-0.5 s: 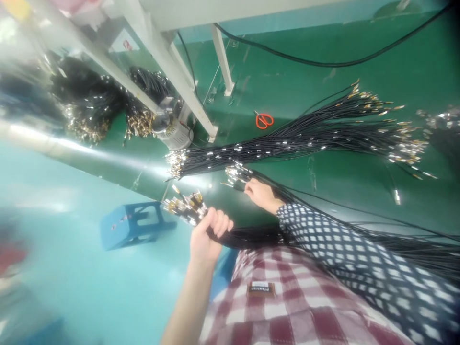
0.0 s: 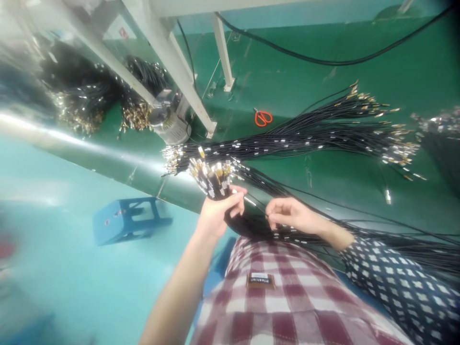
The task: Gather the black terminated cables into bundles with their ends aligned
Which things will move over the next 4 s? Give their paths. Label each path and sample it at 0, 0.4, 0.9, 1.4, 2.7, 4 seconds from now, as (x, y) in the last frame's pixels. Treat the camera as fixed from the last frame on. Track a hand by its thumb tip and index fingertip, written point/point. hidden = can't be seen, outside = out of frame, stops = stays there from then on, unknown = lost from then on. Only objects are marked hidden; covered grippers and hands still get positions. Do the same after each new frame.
single black terminated cable: (267, 213) (262, 210) (248, 202) (242, 195) (245, 186) hidden
left hand: (244, 194)/(245, 192) (237, 196)/(237, 195) (223, 191)/(230, 194) (234, 200)/(234, 194) (254, 201)/(249, 206) (246, 197)/(243, 200)
right hand: (269, 218)/(271, 221) (264, 213)/(261, 214) (242, 205)/(242, 214) (240, 192)/(239, 205) (242, 184)/(245, 189) (261, 211)/(258, 212)

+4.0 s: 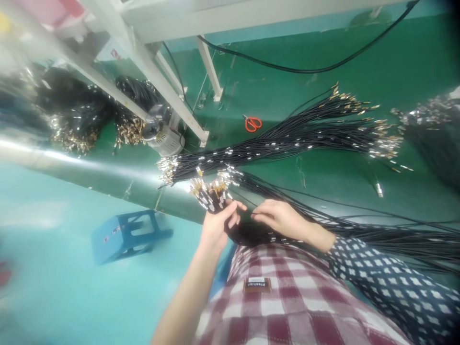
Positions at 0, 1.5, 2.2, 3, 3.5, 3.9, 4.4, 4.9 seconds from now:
bundle of black cables with gold and white connectors: (233, 230) (219, 233) (224, 226) (224, 229) (228, 228) stops
single black terminated cable: hidden (245, 206) (244, 223) hidden hidden hidden hidden hidden
single black terminated cable: hidden hidden hidden (249, 187) (261, 203) (257, 220) (259, 224) (242, 216)
left hand: (239, 203)/(237, 206) (216, 205)/(218, 217) (231, 204)/(232, 208) (222, 200)/(219, 218) (231, 198)/(233, 194) (234, 198)/(235, 200) (233, 202)/(236, 203) (232, 201)/(234, 208)
right hand: (256, 215)/(254, 217) (247, 208)/(249, 211) (242, 218)/(246, 221) (249, 192)/(248, 192) (263, 206)/(259, 207) (255, 219)/(255, 221) (260, 227)/(259, 222) (242, 213)/(248, 223)

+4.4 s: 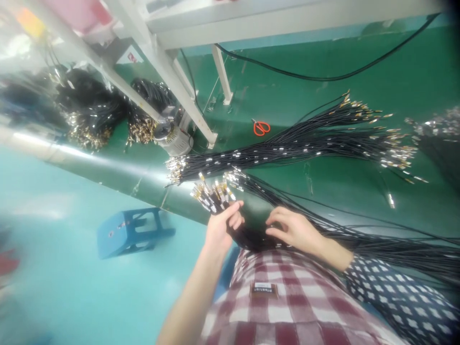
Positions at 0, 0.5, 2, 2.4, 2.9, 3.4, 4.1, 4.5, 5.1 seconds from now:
single black terminated cable: (264, 228) (248, 220) hidden hidden hidden hidden hidden hidden hidden
single black terminated cable: hidden hidden (272, 223) (264, 229) (260, 232) (247, 223) hidden hidden hidden
left hand: (241, 204)/(243, 206) (239, 204)/(241, 211) (244, 203)/(241, 202) (241, 203)/(242, 204) (234, 205)/(239, 206) (238, 204)/(242, 205) (238, 200)/(238, 196) (243, 203)/(236, 205) (236, 201)/(239, 196)
right hand: (266, 231)/(265, 226) (249, 216)/(254, 227) (274, 225)/(278, 231) (261, 222)/(264, 226) (264, 236)/(264, 231) (246, 223)/(250, 233) (269, 206)/(271, 220) (246, 209)/(246, 215) (255, 215)/(256, 225)

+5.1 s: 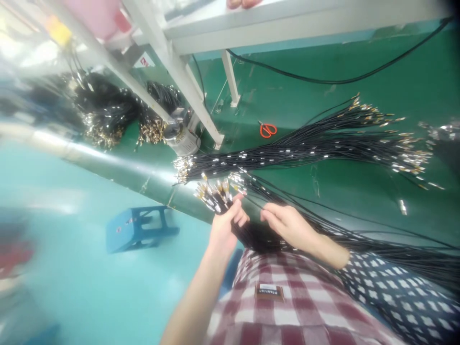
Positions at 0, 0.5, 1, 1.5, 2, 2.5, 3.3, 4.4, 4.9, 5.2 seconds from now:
single black terminated cable: hidden hidden (277, 201) (273, 194) (278, 200) (284, 220) (267, 225) (262, 222) stops
left hand: (242, 199)/(245, 194) (235, 200)/(234, 216) (239, 198)/(233, 215) (246, 200)/(247, 201) (242, 201)/(244, 200) (250, 203)/(247, 201) (252, 207)/(247, 206) (254, 212)/(250, 212) stops
right hand: (260, 214)/(261, 224) (268, 205)/(275, 225) (277, 203)/(278, 203) (273, 199)/(272, 200) (277, 199)/(275, 211) (284, 219)/(286, 233) (273, 214)/(273, 215) (254, 225)/(259, 228) (258, 222)/(262, 228) (259, 221)/(264, 227)

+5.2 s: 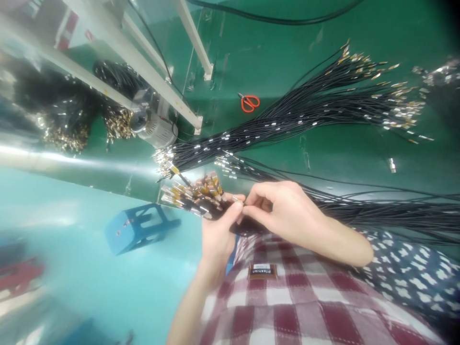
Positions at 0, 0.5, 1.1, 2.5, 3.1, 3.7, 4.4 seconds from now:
left hand: (242, 202)/(236, 200) (232, 192)/(237, 192) (233, 188)/(237, 193) (236, 197)/(237, 196) (236, 196)/(238, 193) (239, 196)/(241, 194) (243, 199)/(244, 199)
right hand: (245, 209)/(251, 214) (240, 207)/(247, 210) (238, 206)/(243, 209) (241, 201)/(245, 210) (243, 202)/(250, 220) (241, 201)/(244, 219) (251, 209)/(251, 222)

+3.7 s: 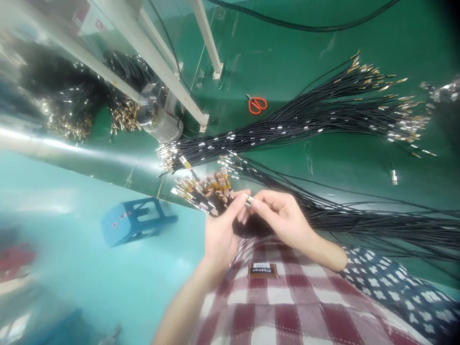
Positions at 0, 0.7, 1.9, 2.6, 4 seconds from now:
right hand: (248, 201)/(248, 220) (256, 211)/(254, 223) (253, 207)/(254, 221) stops

